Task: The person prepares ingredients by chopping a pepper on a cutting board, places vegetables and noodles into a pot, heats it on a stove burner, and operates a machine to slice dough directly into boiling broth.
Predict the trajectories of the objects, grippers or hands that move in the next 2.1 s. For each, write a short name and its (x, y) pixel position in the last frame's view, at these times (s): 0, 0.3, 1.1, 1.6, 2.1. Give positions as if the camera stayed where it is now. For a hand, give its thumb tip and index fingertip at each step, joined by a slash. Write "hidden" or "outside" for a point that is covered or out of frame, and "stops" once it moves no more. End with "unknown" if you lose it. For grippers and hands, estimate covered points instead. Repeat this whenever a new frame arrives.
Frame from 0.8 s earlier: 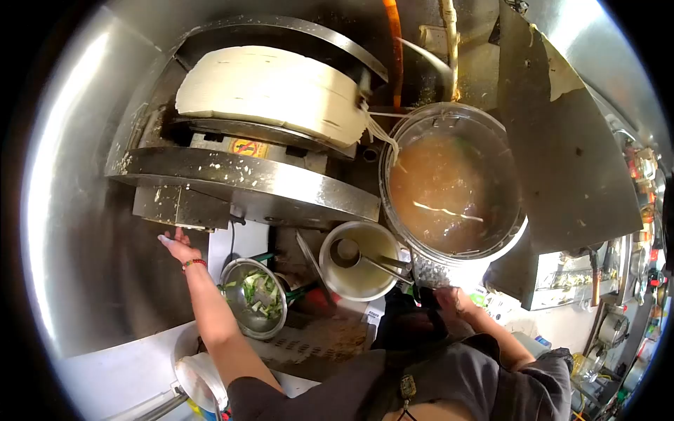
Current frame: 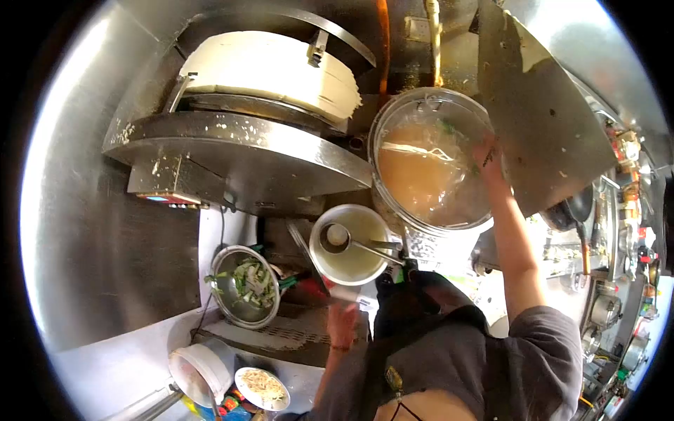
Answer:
left hand: (328, 307)/(339, 300) (331, 265)/(335, 256) (444, 358)/(438, 354) (465, 415)/(458, 414) outside
right hand: (475, 142)/(483, 126) (571, 100)/(570, 68) (517, 51)/(525, 37) (440, 395)/(431, 402) outside

